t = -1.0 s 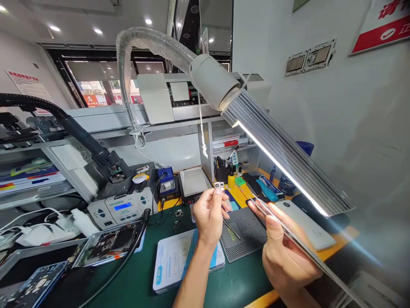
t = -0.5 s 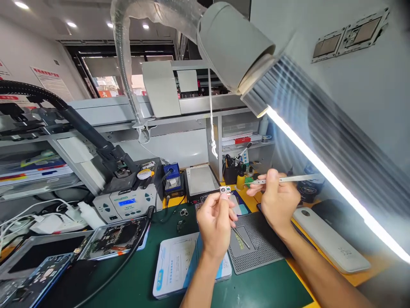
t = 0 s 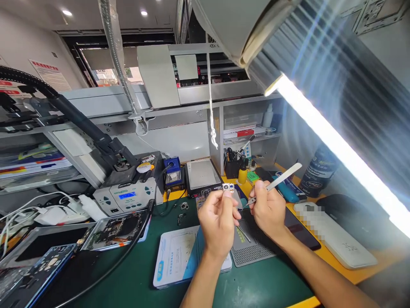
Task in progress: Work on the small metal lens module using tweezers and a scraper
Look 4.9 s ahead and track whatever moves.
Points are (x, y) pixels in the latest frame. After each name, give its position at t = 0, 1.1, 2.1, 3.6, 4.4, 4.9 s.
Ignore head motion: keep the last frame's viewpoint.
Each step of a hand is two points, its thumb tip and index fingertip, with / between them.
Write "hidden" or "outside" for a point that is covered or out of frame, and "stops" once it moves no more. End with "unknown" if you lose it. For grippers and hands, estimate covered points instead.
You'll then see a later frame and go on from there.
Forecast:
thin flat silver metal piece (scraper-like): (275, 182) (266, 185) (265, 184) stops
left hand: (230, 189)/(234, 196) (232, 194)/(236, 200) (231, 195)/(234, 205) (233, 196)/(234, 208) stops
right hand: (251, 183)/(248, 188) (240, 189)/(239, 187) (238, 190)/(238, 188) stops

